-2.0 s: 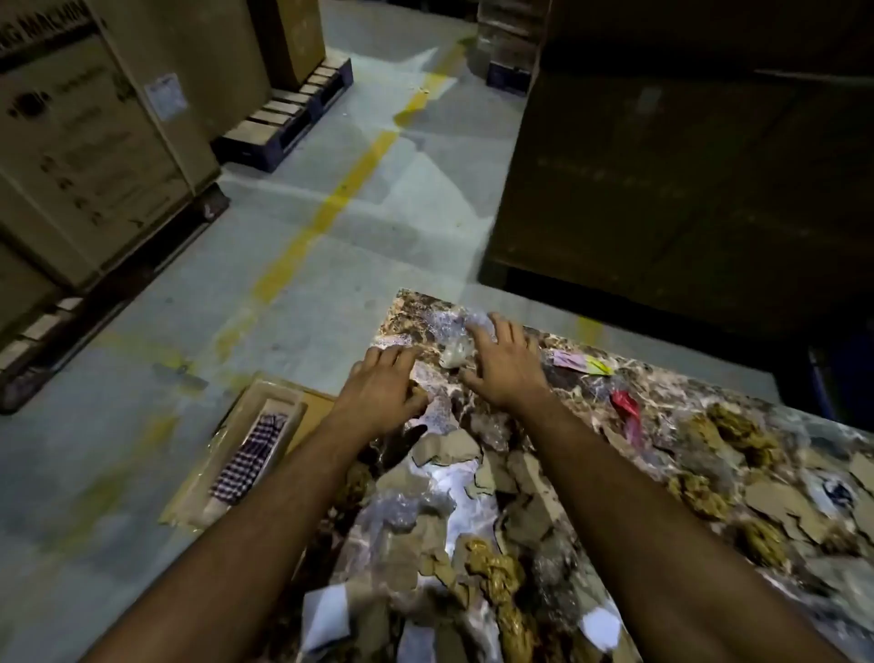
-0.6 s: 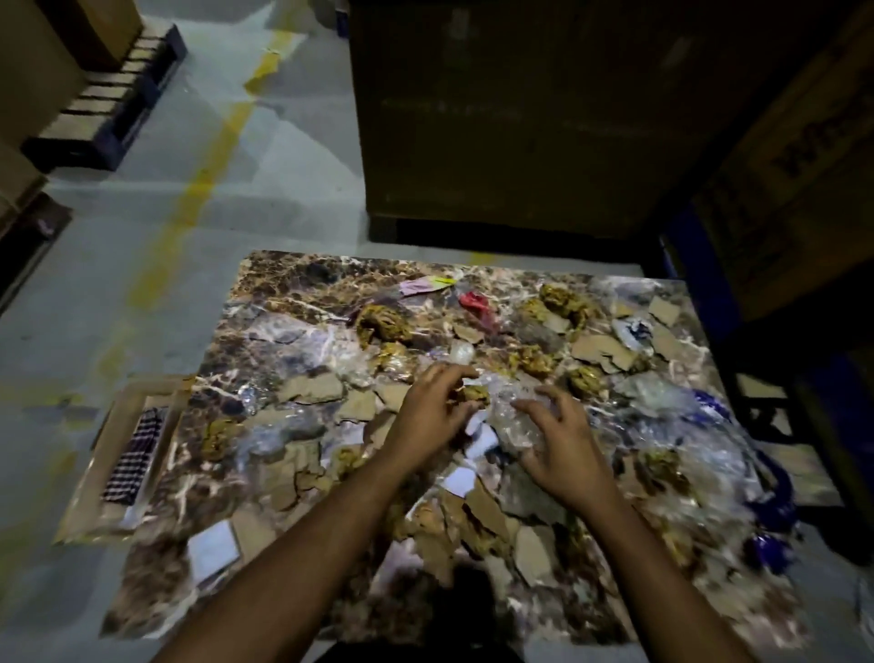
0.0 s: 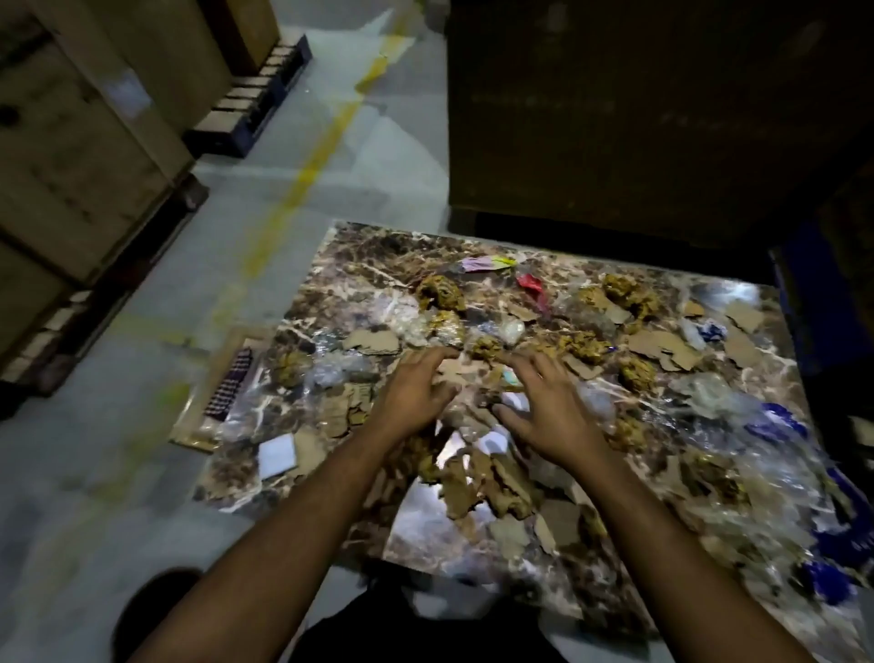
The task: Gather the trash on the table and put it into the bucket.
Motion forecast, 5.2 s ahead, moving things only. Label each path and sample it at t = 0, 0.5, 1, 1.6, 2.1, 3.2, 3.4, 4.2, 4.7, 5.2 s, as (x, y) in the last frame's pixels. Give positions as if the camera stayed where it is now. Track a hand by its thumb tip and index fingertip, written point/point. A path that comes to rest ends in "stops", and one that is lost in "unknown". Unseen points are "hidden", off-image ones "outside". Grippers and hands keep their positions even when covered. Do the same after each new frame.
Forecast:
bluish clear plastic wad: (332, 370) (313, 376) (325, 385) (344, 355) (512, 320) (577, 404) (577, 404) (577, 404) (577, 404) hidden
white paper square with cardboard scrap: (277, 455) (277, 455) (277, 455) (277, 455) (277, 455) (277, 455) (285, 446) (312, 410) (327, 380) (491, 366)
small white paper with cardboard scrap: (351, 473) (351, 473) (351, 473) (351, 473) (351, 473) (351, 473) (351, 473) (369, 413) (398, 354) (627, 359)
left hand: (459, 383)/(457, 354) (300, 401)/(299, 335) (323, 415)/(324, 347) (328, 369)/(337, 343) (471, 321)/(467, 306) (410, 379)/(405, 342) (321, 420)/(313, 357) (330, 432)/(318, 399) (353, 384)/(333, 379) (499, 352)/(496, 340)
right hand: (494, 403)/(499, 356) (314, 413)/(309, 337) (321, 411)/(324, 355) (334, 367)/(334, 338) (521, 334)/(518, 290) (409, 377)/(417, 330) (343, 454)/(332, 369) (358, 433)/(362, 388) (378, 362)/(388, 335) (595, 352)/(621, 327)

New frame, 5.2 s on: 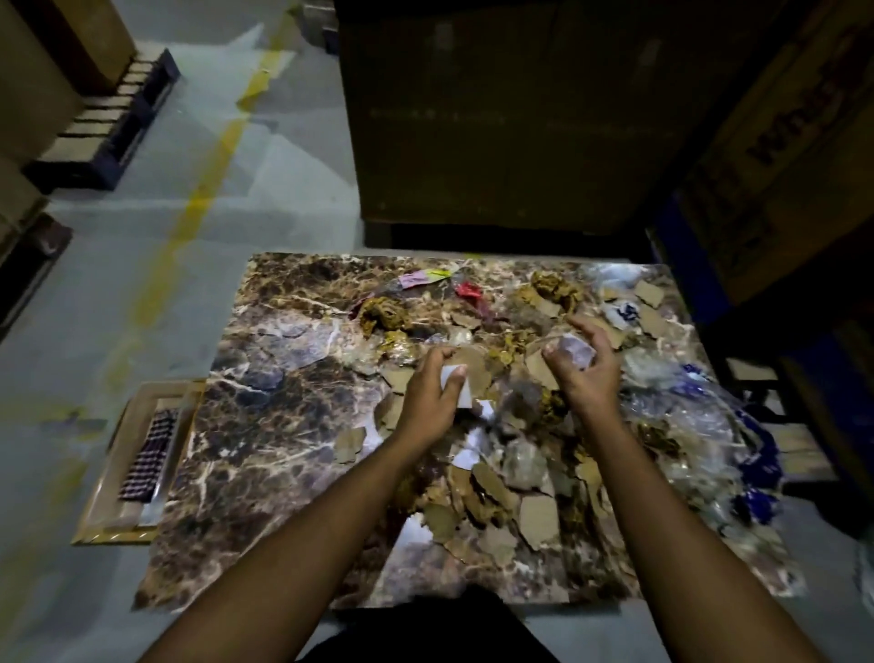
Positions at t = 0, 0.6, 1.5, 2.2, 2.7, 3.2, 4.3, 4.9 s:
pile of cardboard, tape and plastic scraps: (533, 410) (538, 409) (541, 425) (522, 414) (497, 406) (482, 392) (483, 379) (476, 394)
blue printed plastic wrapper: (748, 444) (748, 444) (748, 444) (666, 410) (597, 347) (511, 347) (521, 357) (530, 378)
left hand: (461, 366)/(453, 354) (547, 408)/(541, 373) (542, 415)/(553, 389) (541, 415)/(551, 386) (533, 395)/(520, 369) (505, 361)/(487, 349) (527, 384)/(513, 373) (531, 385)/(508, 369)
right hand: (548, 350)/(565, 323) (517, 398)/(528, 367) (672, 494)/(732, 453) (599, 448)/(625, 407) (536, 391)/(540, 361) (487, 398)/(483, 376) (564, 289)/(579, 245) (539, 345)/(526, 310)

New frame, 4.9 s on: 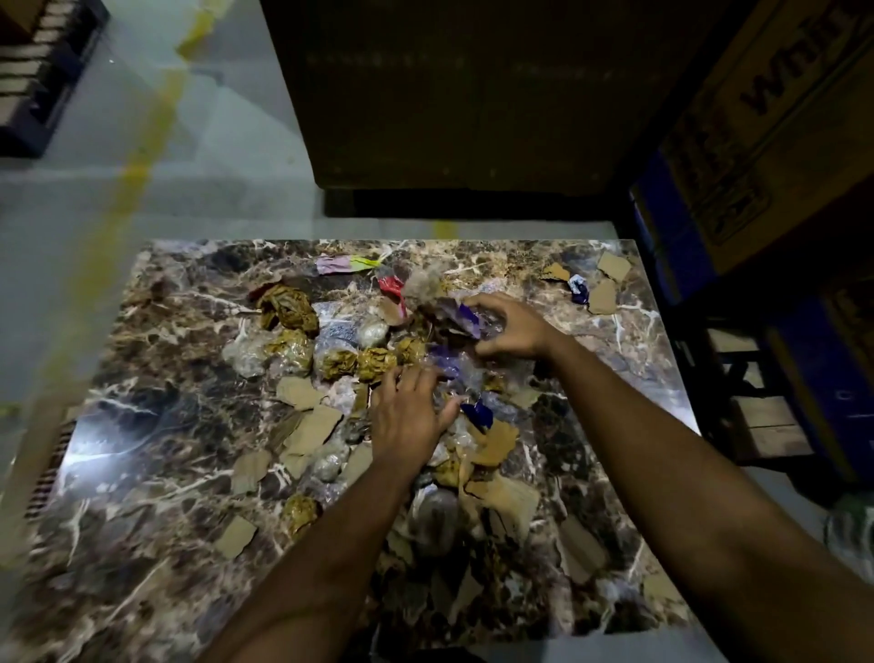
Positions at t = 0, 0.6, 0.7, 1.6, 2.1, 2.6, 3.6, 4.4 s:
pile of cardboard, tape and plastic scraps: (403, 403) (405, 425) (405, 428) (375, 426) (378, 439) (396, 444) (406, 459) (376, 488)
blue printed plastic wrapper: (457, 390) hidden hidden hidden hidden (390, 363) (435, 383) (435, 394)
left hand: (459, 397)/(437, 376) (450, 438)/(419, 380) (440, 424)/(415, 375) (312, 366)/(298, 278) (333, 406)/(325, 366) (392, 399)/(391, 363) (443, 460)/(429, 378) (244, 539)/(222, 439)
right hand: (468, 349)/(461, 304) (419, 388)/(429, 382) (422, 396)/(431, 375) (399, 431)/(406, 384) (399, 427)/(406, 382) (398, 425)/(415, 389) (392, 411)/(411, 352) (373, 449)/(409, 372)

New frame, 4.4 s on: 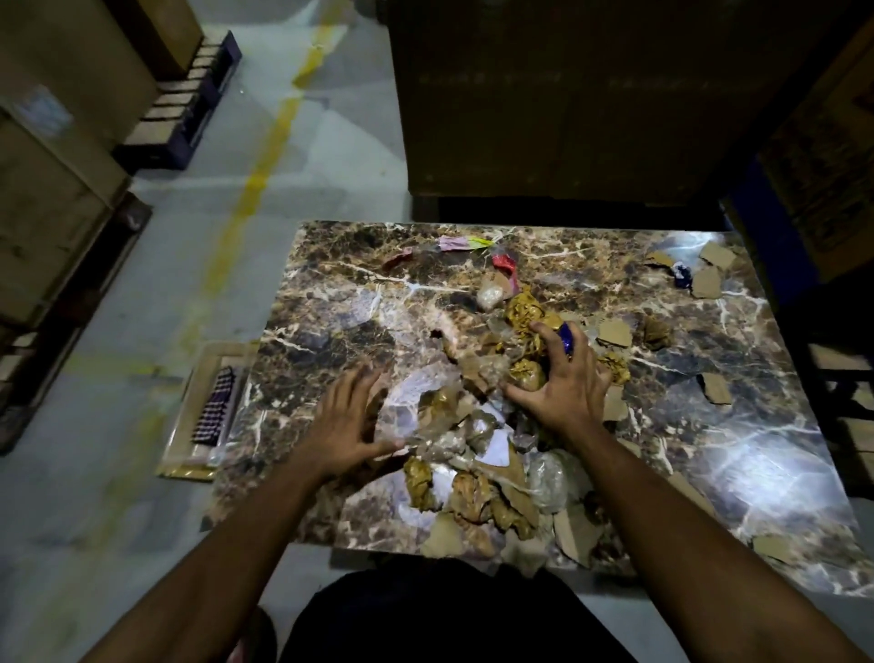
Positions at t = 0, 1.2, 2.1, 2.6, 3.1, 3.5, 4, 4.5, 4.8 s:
pile of cardboard, tape and plastic scraps: (505, 417) (511, 412) (516, 400) (504, 380) (490, 350) (480, 359) (471, 359) (466, 363) (477, 364)
left hand: (404, 439)/(376, 369) (479, 504)/(486, 457) (508, 508)/(534, 481) (467, 455)/(471, 416) (476, 425)/(439, 356) (402, 400)/(405, 340) (323, 378)/(324, 361) (382, 391)/(327, 335) (422, 443)/(395, 351)

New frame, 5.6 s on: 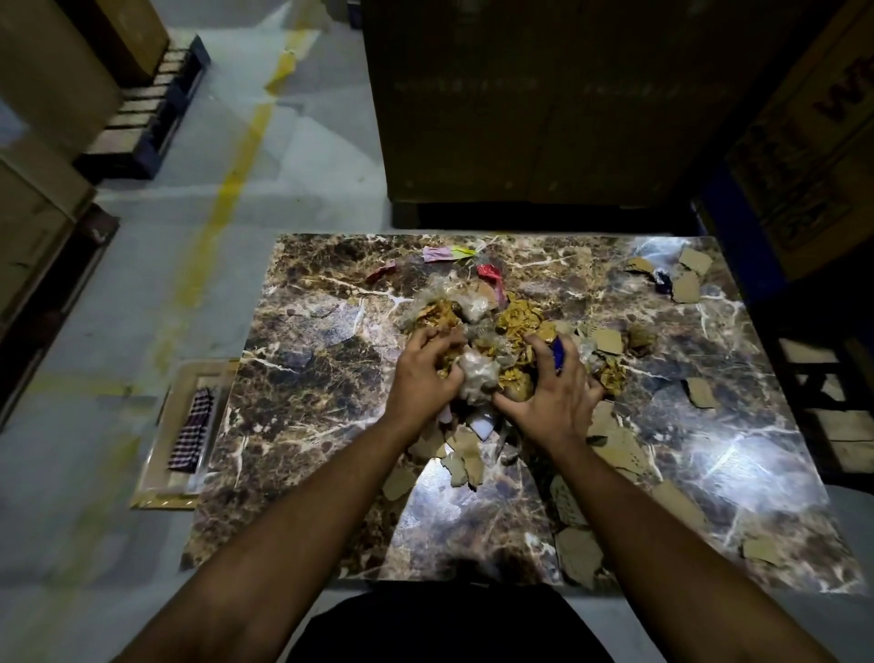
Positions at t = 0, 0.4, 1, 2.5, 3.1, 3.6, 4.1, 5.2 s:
pile of cardboard, tape and plastic scraps: (494, 369) (502, 366) (516, 362) (537, 385) (527, 385) (516, 380) stops
left hand: (458, 367)/(462, 337) (527, 369)/(536, 325) (561, 360)/(549, 328) (546, 392)/(548, 338) (545, 388)/(547, 333) stops
right hand: (488, 397)/(532, 334) (498, 392)/(534, 337) (513, 409)/(553, 336) (646, 482)/(682, 460) (629, 443)/(660, 418) (519, 471)/(567, 421) (559, 513)/(623, 454) (646, 314)/(644, 299)

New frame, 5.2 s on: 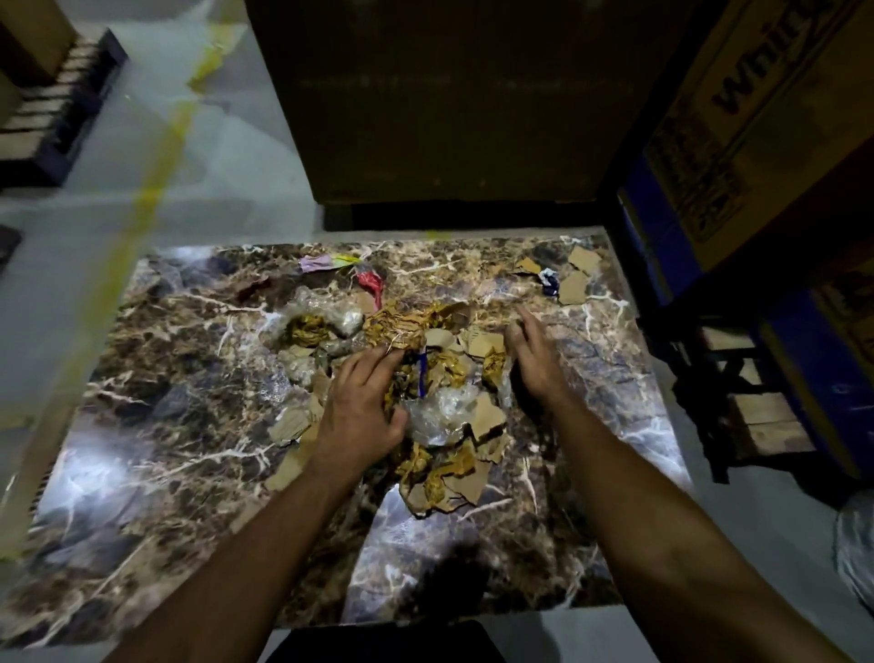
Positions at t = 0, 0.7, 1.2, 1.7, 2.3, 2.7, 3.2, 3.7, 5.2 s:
pile of cardboard, tape and plastic scraps: (403, 390) (406, 396) (405, 392) (404, 392) (389, 393) (389, 393) (375, 395) (356, 397) (385, 388)
pink and yellow wrapper: (329, 261) (329, 261) (329, 261) (329, 261) (329, 261) (329, 261) (329, 261) (316, 262) (372, 284)
dark red wrapper strip: (254, 288) (254, 288) (254, 288) (254, 288) (254, 288) (254, 288) (254, 288) (261, 281) (312, 315)
left hand: (401, 408)/(394, 351) (400, 407)/(391, 353) (400, 408)/(392, 353) (401, 405)/(390, 348) (359, 373)/(375, 329) (323, 350)/(327, 329) (271, 334)/(286, 318) (251, 298)/(244, 273) (291, 326)/(291, 311)
right hand: (512, 322)/(517, 305) (537, 279)/(554, 258) (491, 311)/(482, 305) (468, 304)/(454, 310) (380, 337)/(381, 293) (379, 339)/(385, 314) (363, 294)/(367, 283) (303, 278)/(300, 256) (385, 292)/(363, 269)

